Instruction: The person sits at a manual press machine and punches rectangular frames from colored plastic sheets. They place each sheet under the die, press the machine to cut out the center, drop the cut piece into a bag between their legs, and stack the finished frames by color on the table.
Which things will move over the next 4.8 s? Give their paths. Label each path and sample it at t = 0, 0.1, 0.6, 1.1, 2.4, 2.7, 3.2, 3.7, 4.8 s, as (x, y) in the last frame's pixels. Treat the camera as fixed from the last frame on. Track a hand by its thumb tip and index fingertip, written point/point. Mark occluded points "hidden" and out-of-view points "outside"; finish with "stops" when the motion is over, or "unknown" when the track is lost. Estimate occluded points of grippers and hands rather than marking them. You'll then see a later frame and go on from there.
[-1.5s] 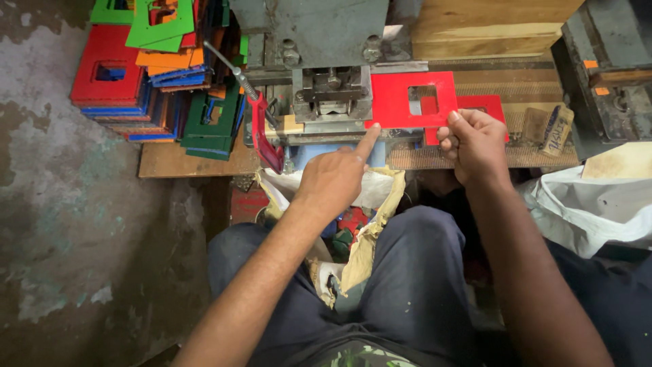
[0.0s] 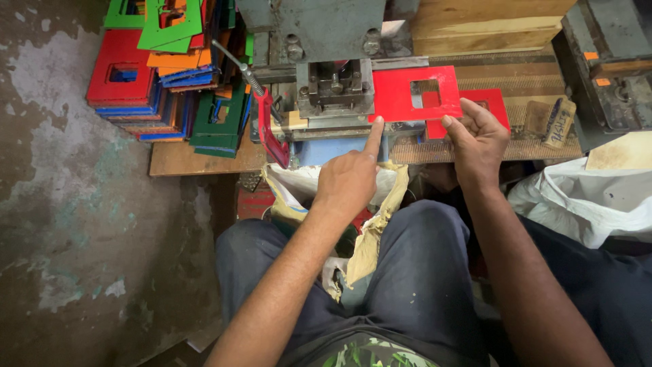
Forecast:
red plastic sheet with rectangular cutout: (407, 95) (407, 95) (407, 96) (404, 96) (384, 104) (383, 104) (383, 105) (385, 104) (381, 99)
left hand: (376, 170)/(374, 117) (377, 171)/(373, 117) (377, 170)/(375, 118) (375, 169)/(371, 118) (322, 169)/(314, 120) (322, 170)/(313, 121) (323, 171)/(313, 122) (332, 208)/(326, 169) (313, 250)/(306, 233)
right hand: (446, 118)/(460, 99) (446, 118)/(461, 99) (447, 119)/(460, 100) (443, 120)/(454, 99) (388, 124)/(399, 106) (388, 123)/(400, 106) (388, 123)/(400, 104) (394, 118)/(405, 104) (391, 102)/(405, 86)

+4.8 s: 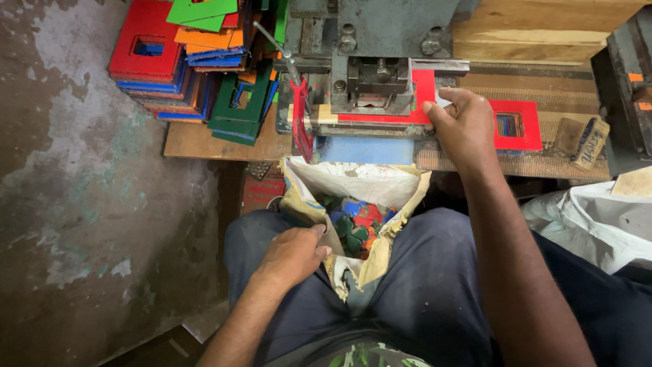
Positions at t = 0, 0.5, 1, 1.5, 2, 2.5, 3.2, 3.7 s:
red plastic sheet with rectangular cutout: (420, 103) (408, 117) (371, 198) (216, 173) (241, 105) (246, 95) stops
red plastic sheet with rectangular cutout: (501, 121) (501, 121) (501, 121) (501, 121) (496, 122) (523, 118) (450, 97) (426, 105)
left hand: (328, 250)/(321, 231) (330, 234)/(323, 214) (324, 223)/(327, 216) (197, 208)/(197, 208) (230, 128)/(231, 128) (285, 172)/(281, 180) (389, 168)/(402, 124) (344, 170)/(345, 121)
right hand: (427, 107)/(442, 91) (448, 122)/(454, 106) (441, 190)/(441, 169) (516, 130)/(530, 142) (541, 127)/(547, 134) (573, 136)/(565, 140) (480, 120)/(485, 99) (423, 123)/(433, 101)

